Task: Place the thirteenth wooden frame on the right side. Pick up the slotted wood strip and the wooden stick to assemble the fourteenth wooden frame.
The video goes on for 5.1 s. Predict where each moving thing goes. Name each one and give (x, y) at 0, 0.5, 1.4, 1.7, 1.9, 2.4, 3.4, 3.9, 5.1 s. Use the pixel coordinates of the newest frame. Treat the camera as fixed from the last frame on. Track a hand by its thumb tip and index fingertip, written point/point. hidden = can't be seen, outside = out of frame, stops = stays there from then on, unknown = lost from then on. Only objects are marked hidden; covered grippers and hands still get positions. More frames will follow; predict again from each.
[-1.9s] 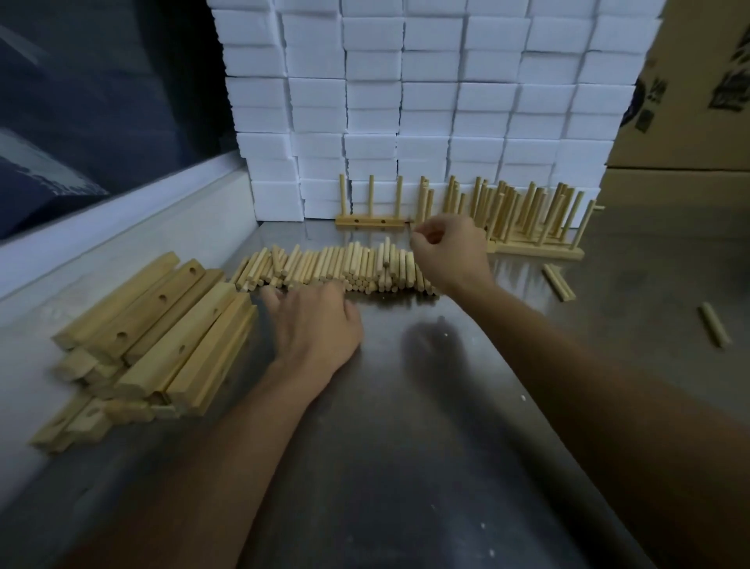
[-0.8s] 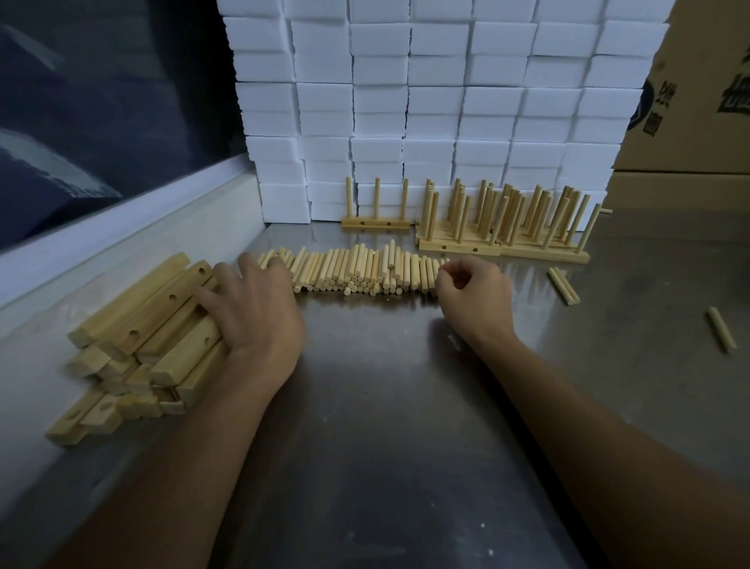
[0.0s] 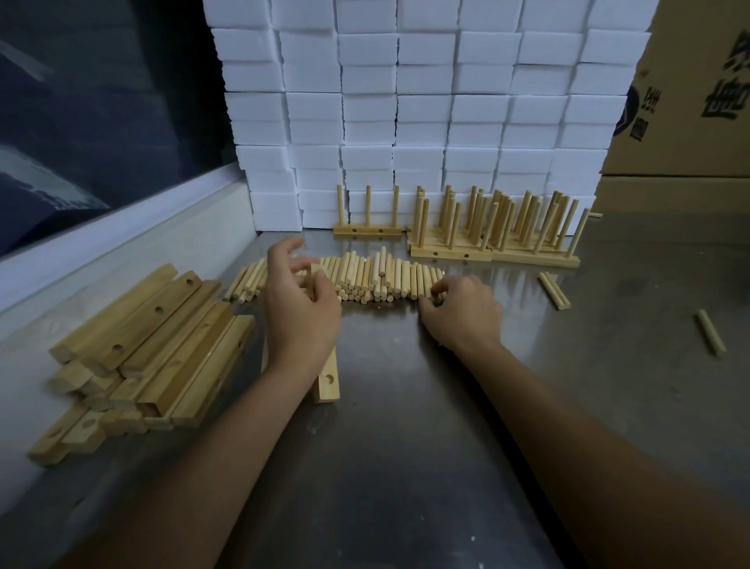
wood strip with holes: (322, 337) (363, 353) (360, 335) (360, 324) (363, 327) (367, 317) (369, 315) (376, 325) (353, 327)
short wooden dowel: hidden (450, 265) (416, 294) (419, 298) (417, 301) (418, 301) (419, 302) (429, 298) (385, 256)
left hand: (320, 268)/(299, 234) (375, 288)/(342, 284) (378, 285)/(397, 288) (382, 286)/(392, 273) (387, 288)/(400, 277) (391, 287)/(392, 259) (396, 288)/(400, 267) (393, 299)/(390, 264) (351, 288)/(365, 291)
right hand: (423, 292)/(432, 291) (465, 265)/(459, 266) (406, 291)/(405, 284) (411, 294)/(414, 300) (416, 307)/(420, 312) (416, 296)/(414, 305) (426, 298)/(408, 311) (437, 266)/(424, 288) (442, 301)/(452, 312)

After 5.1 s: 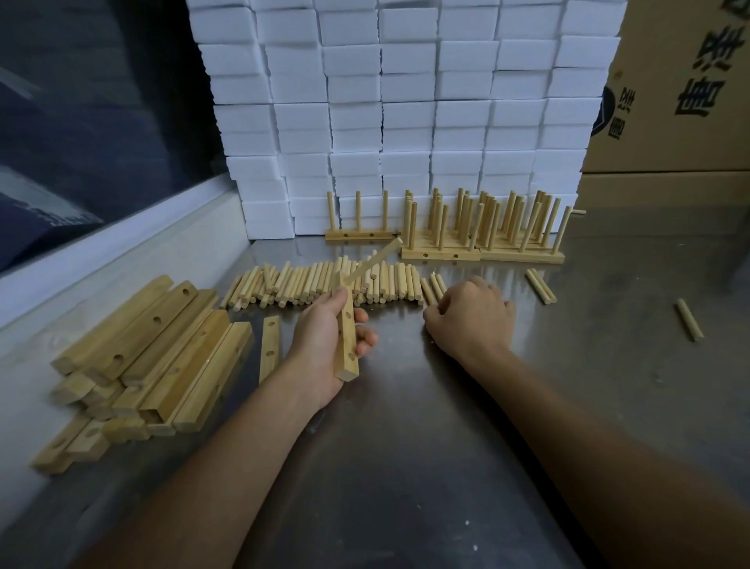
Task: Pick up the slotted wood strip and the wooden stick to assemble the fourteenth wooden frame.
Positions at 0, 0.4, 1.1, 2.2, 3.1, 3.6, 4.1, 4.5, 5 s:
wood strip with holes: (347, 328) (339, 326) (346, 314) (363, 306) (365, 306) (362, 302) (339, 325) (346, 311) (352, 307)
short wooden dowel: (375, 259) (333, 251) (385, 254) (422, 274) (425, 267) (421, 267) (395, 270) (407, 259) (416, 270)
short wooden dowel: hidden (443, 279) (380, 311) (386, 309) (389, 310) (386, 310) (366, 321) hidden hidden
left hand: (343, 292)/(356, 294) (332, 288)/(355, 296) (346, 286)/(365, 292) (369, 281)/(370, 253) (371, 278)/(390, 266) (362, 280)/(383, 284) (344, 264)/(359, 327) (349, 254)/(368, 298) (356, 253)/(364, 292)
right hand: (432, 301)/(443, 311) (464, 258)/(466, 263) (364, 307)/(361, 305) (377, 300)/(380, 312) (381, 300)/(393, 318) (372, 300)/(378, 317) (360, 316)/(366, 325) (372, 333)/(371, 326) (363, 338)/(372, 340)

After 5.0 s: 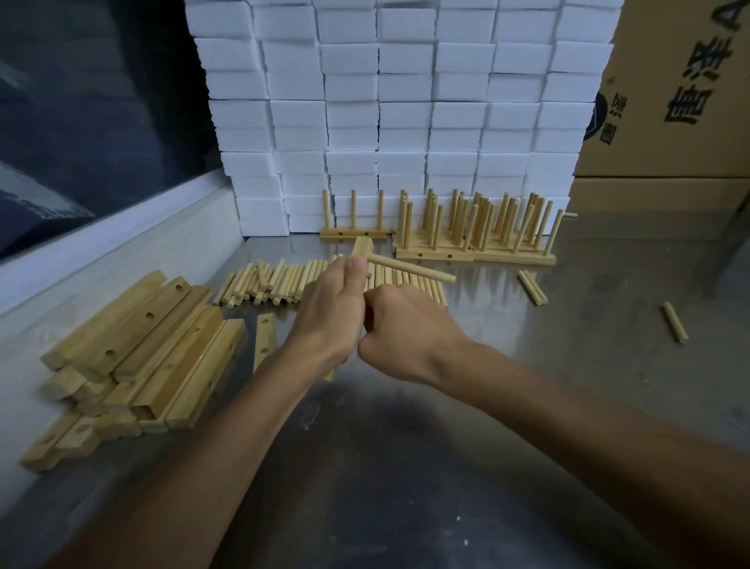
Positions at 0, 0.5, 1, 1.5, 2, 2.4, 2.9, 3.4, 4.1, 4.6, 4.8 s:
wood strip with holes: (347, 305) (359, 311) (367, 316) (373, 322) (350, 318) (334, 319) (334, 315) (334, 313) (330, 304) (336, 301) (337, 302)
short wooden dowel: (411, 269) (422, 284) (428, 291) (437, 305) (406, 285) (361, 263) (355, 260) (354, 264) (343, 231) (352, 231) (356, 236)
short wooden dowel: hidden hidden hidden hidden (385, 321) (368, 292) (367, 285) (369, 287) (348, 263) (353, 264) (359, 266)
short wooden dowel: hidden hidden hidden hidden hidden hidden hidden hidden (422, 283) (374, 323) (371, 334)
left hand: (352, 251)/(360, 290) (374, 258)/(374, 295) (380, 260)/(382, 297) (393, 273)/(389, 306) (359, 266)/(363, 303) (320, 280)/(346, 298) (314, 277)/(338, 292) (317, 281)/(338, 291) (322, 290)/(348, 284) (325, 282)/(350, 289) (326, 281)/(348, 292)
right hand: (358, 336)/(367, 338) (383, 337)/(383, 328) (387, 341)/(382, 331) (393, 344)/(391, 354) (369, 322)/(376, 342) (396, 260)/(400, 267) (409, 310)/(412, 279) (401, 290)/(412, 296) (419, 251)/(417, 248) (352, 326)/(345, 317) (353, 329)/(346, 333)

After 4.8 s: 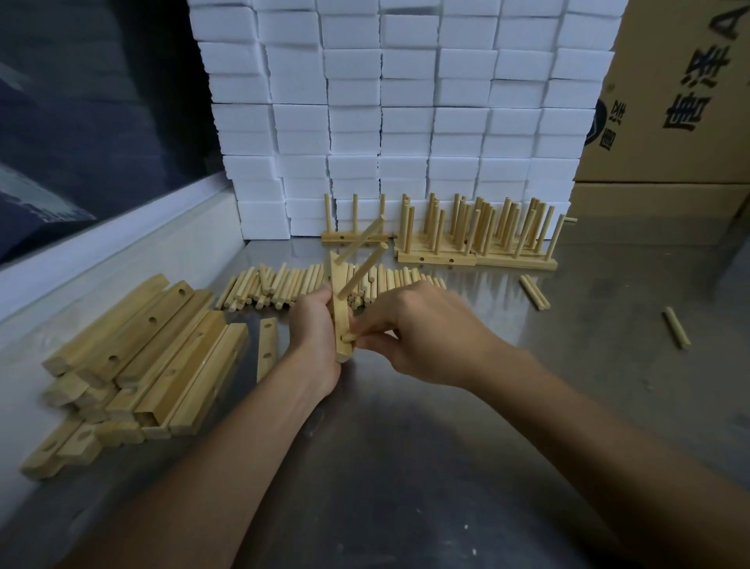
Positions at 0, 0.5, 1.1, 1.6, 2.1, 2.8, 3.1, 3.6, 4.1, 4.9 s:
wood strip with holes: (340, 306) (345, 305) (349, 305) (344, 295) (345, 289) (350, 264) (352, 226) (354, 243) stops
short wooden dowel: (360, 241) (375, 248) (381, 249) (335, 238) (317, 241) (321, 219) (323, 190) (326, 217) stops
short wooden dowel: (362, 271) (379, 282) (383, 285) (365, 258) (360, 246) (364, 225) (356, 191) (352, 218) stops
short wooden dowel: (375, 339) hidden hidden (404, 280) (404, 242) (404, 231) (391, 195) (379, 217) stops
left hand: (329, 285)/(352, 297) (337, 291)/(343, 294) (339, 289)/(352, 297) (329, 283)/(345, 290) (349, 285)/(355, 289) (350, 282)/(348, 283) (344, 299)/(350, 294) (348, 296)/(355, 296) stops
right hand: (357, 335)/(349, 338) (367, 337)/(370, 341) (360, 338)/(376, 340) (399, 269)/(409, 241) (377, 303)/(367, 284) (385, 268)/(383, 270) (374, 223)/(373, 227) (372, 245)/(367, 244) (373, 248)/(369, 248) (371, 255)/(370, 255)

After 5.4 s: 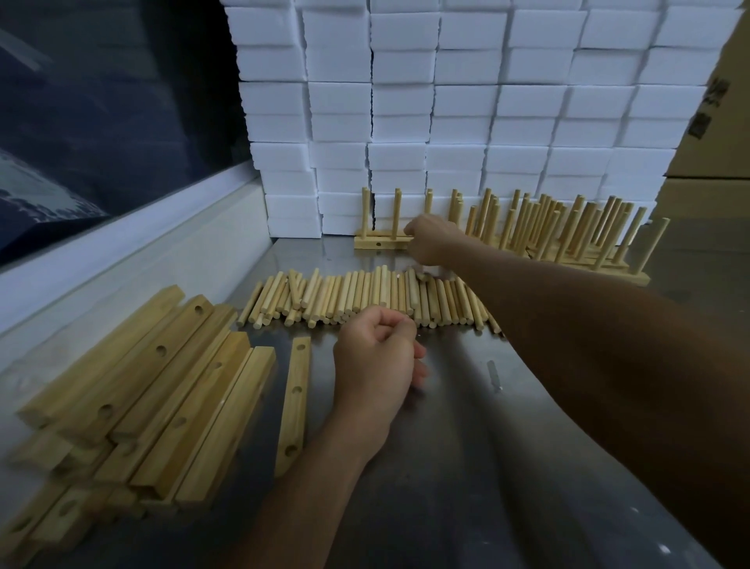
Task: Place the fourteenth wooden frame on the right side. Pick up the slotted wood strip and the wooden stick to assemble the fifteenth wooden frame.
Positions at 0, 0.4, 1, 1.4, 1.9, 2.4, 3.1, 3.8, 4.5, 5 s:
wood strip with holes: (293, 402) (293, 402) (330, 402) (356, 401) (396, 379) (410, 381) (413, 365) (432, 370) (434, 369) (444, 371)
short wooden dowel: hidden hidden hidden hidden (515, 322) (516, 321) (534, 304) (474, 318) (476, 328) (477, 327)
left hand: (404, 323)/(414, 326) (407, 326)/(418, 331) (338, 343)/(304, 322) (359, 334)/(365, 320) (398, 325)/(393, 310) (435, 347)/(421, 316) (420, 319)/(419, 301) (437, 313)/(446, 300) (441, 332)/(441, 321) (451, 333)/(450, 319)
right hand: (417, 247)/(409, 238) (446, 238)/(434, 225) (528, 290)/(520, 286) (485, 318)/(502, 321) (502, 314)/(512, 328) (509, 319)/(514, 321) (528, 306)/(522, 291) (465, 316)/(467, 314) (472, 322)/(467, 335) (482, 318)/(468, 344)

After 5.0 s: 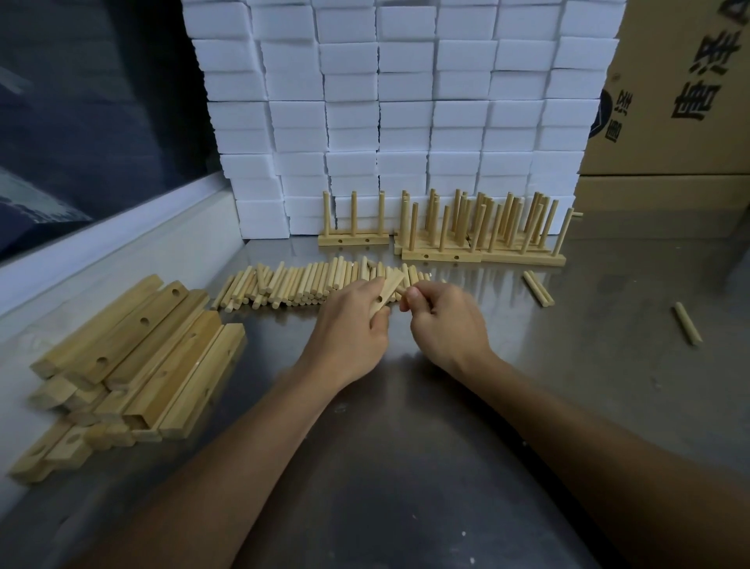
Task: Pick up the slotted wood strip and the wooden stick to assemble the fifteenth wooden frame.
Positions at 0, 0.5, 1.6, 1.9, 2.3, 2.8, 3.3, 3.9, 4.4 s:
wood strip with holes: (366, 319) (364, 309) (333, 306) (337, 302) (349, 313) (361, 306) (354, 306) (373, 307) (373, 309)
short wooden dowel: (409, 297) (419, 285) (374, 259) (367, 242) (367, 241) (386, 240) (377, 240) (408, 246) (418, 254)
short wooden dowel: hidden hidden (451, 300) (449, 282) (402, 298) (397, 304) (434, 287) (399, 304) (393, 305)
left hand: (386, 301)/(387, 291) (384, 297)/(393, 295) (339, 284)/(346, 294) (339, 282)/(350, 293) (353, 302)/(365, 300) (364, 294)/(378, 297) (359, 294)/(368, 295) (366, 297)/(392, 290) (367, 299)/(391, 296)
right hand: (413, 289)/(402, 311) (415, 274)/(399, 290) (454, 298)/(460, 302) (450, 295)/(449, 283) (404, 303)/(402, 300) (401, 308)/(389, 298) (416, 280)/(418, 288) (386, 300)/(380, 291) (394, 300)/(387, 309)

